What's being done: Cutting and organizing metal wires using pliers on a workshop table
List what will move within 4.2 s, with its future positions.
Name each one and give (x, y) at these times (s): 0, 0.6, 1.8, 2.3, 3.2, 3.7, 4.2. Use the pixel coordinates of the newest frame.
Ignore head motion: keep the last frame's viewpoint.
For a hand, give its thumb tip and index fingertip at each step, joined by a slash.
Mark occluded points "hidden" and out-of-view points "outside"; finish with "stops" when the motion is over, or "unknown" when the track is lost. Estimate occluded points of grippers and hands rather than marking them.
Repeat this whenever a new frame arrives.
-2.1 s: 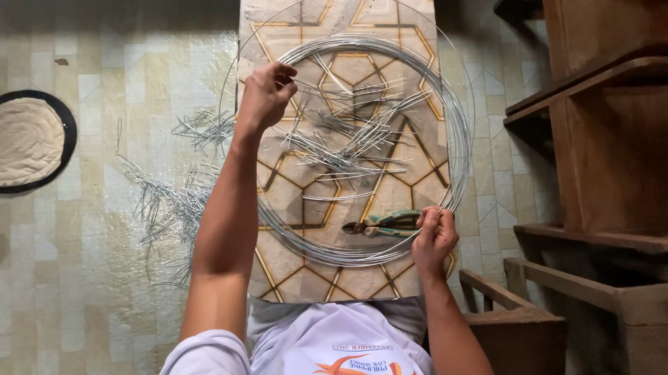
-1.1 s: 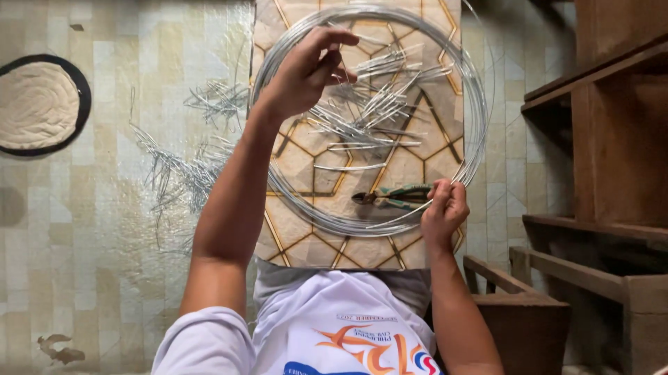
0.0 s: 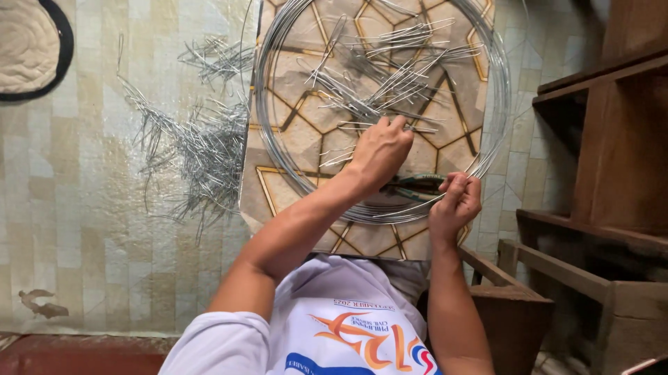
left hand: (402, 141)/(403, 141) (401, 141)/(402, 141) (362, 74)/(365, 55) (344, 59)/(365, 52) (327, 86)/(334, 75) (317, 70)/(320, 65) (356, 103)/(362, 67)

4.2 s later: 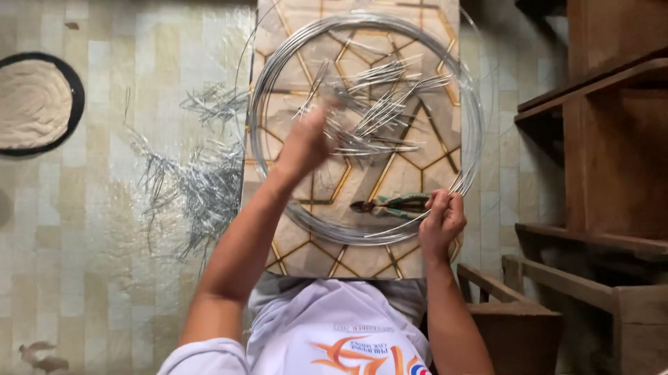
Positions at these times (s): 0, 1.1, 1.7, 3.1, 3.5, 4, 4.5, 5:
bunch of short cut wires: (374, 115) (376, 72) (365, 78) stops
narrow folded wire piece: hidden hidden hidden (287, 68) (325, 143) (340, 166) (349, 171) (353, 170)
left hand: (340, 133)/(342, 102) (374, 97)/(365, 84) (333, 229)/(334, 218) (303, 68)/(299, 61) (326, 132)/(333, 126) (341, 166)/(347, 152) (343, 177)/(350, 159) (347, 170)/(354, 160)
right hand: (446, 191)/(433, 197) (445, 191)/(433, 196) (447, 189)/(435, 193) (443, 182)/(430, 186) (436, 170)/(425, 172) (430, 165)/(419, 163) stops

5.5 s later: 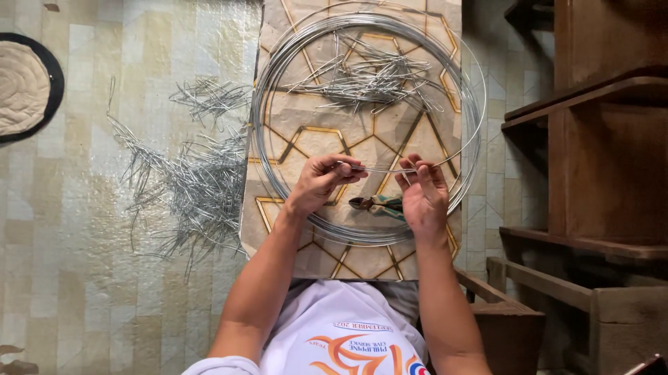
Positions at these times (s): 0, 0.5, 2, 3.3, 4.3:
narrow folded wire piece: (374, 170) (374, 168) (371, 133) stops
left hand: (351, 167)/(360, 160) (349, 166)/(359, 159) (366, 131)/(364, 131) (340, 163)/(339, 139) (423, 86)/(424, 80)

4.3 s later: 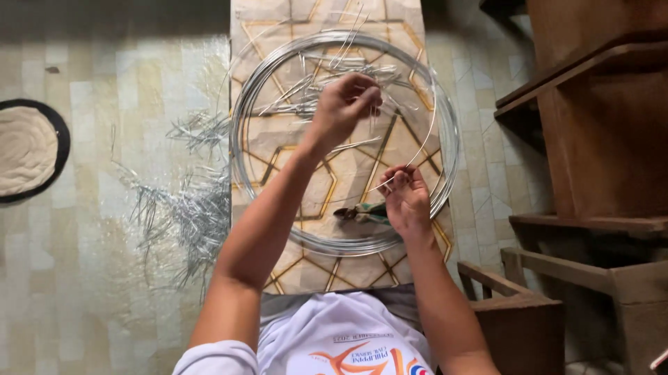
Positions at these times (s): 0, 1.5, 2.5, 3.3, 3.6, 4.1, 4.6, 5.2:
short looped wire piece: (373, 117) (345, 151) stops
hairpin-shaped wire piece: hidden (356, 44) (355, 197) (349, 195) (363, 177) (366, 179) (363, 186) (364, 188)
left hand: (378, 93)/(379, 88) (338, 66)/(335, 69) (329, 211)/(343, 194) (335, 194)/(343, 194) (343, 196)/(349, 195) (344, 202)/(357, 198) (342, 205)/(357, 202) (354, 203)/(345, 208)
right hand: (400, 173)/(400, 167) (402, 173)/(399, 167) (414, 172)/(406, 171) (394, 176)/(395, 166) (392, 176)/(392, 168) (390, 175)/(390, 168) (390, 176)/(390, 170) (385, 177)/(387, 171)

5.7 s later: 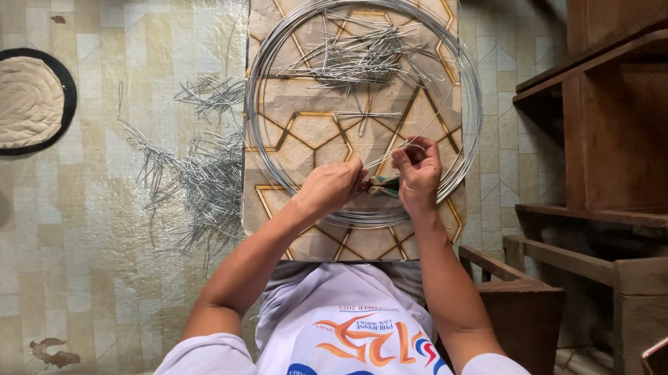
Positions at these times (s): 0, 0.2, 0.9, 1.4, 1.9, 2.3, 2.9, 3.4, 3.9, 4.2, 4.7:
hairpin-shaped wire piece: (381, 158) (378, 158) (374, 158) (374, 157) (375, 158) (376, 156) (313, 166) (322, 135) stops
left hand: (361, 179)/(352, 178) (354, 177)/(344, 178) (356, 175)/(344, 178) (356, 179)/(346, 179) (355, 177)/(345, 178) (356, 177)/(345, 177) (306, 166)/(312, 148) (366, 149)/(367, 143) (364, 155)/(365, 155) (363, 155)/(363, 154) (366, 159)/(359, 162)
right hand: (396, 149)/(411, 137) (394, 148)/(405, 139) (398, 140)/(394, 137) (399, 143)/(402, 141) (401, 144)/(405, 142) (399, 146)/(402, 144) (407, 134)/(406, 131) (371, 140)/(369, 136) (366, 153)/(365, 152) stops

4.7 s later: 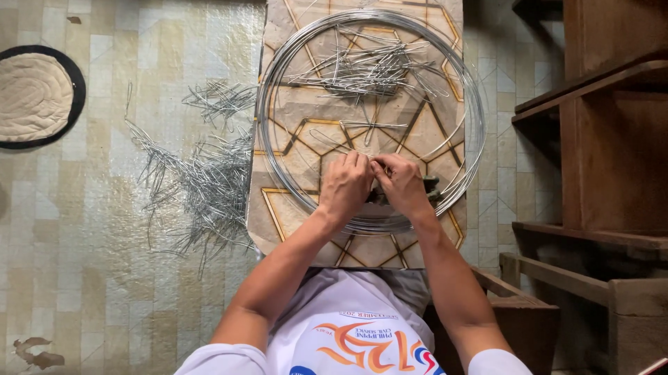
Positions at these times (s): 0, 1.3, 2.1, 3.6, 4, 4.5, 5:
large coil of silver wire: (371, 121) (369, 120) (368, 120) (374, 140) stops
left hand: (371, 166)/(364, 169) (381, 175)/(378, 176) (382, 175)/(382, 175) (370, 164)/(378, 164) (369, 165)/(377, 163) (371, 161)/(378, 159) (377, 167)/(369, 176)
right hand: (373, 163)/(371, 161) (424, 144)/(425, 137) (419, 140)/(417, 139) (426, 132)/(421, 128) (424, 134)/(416, 128) stops

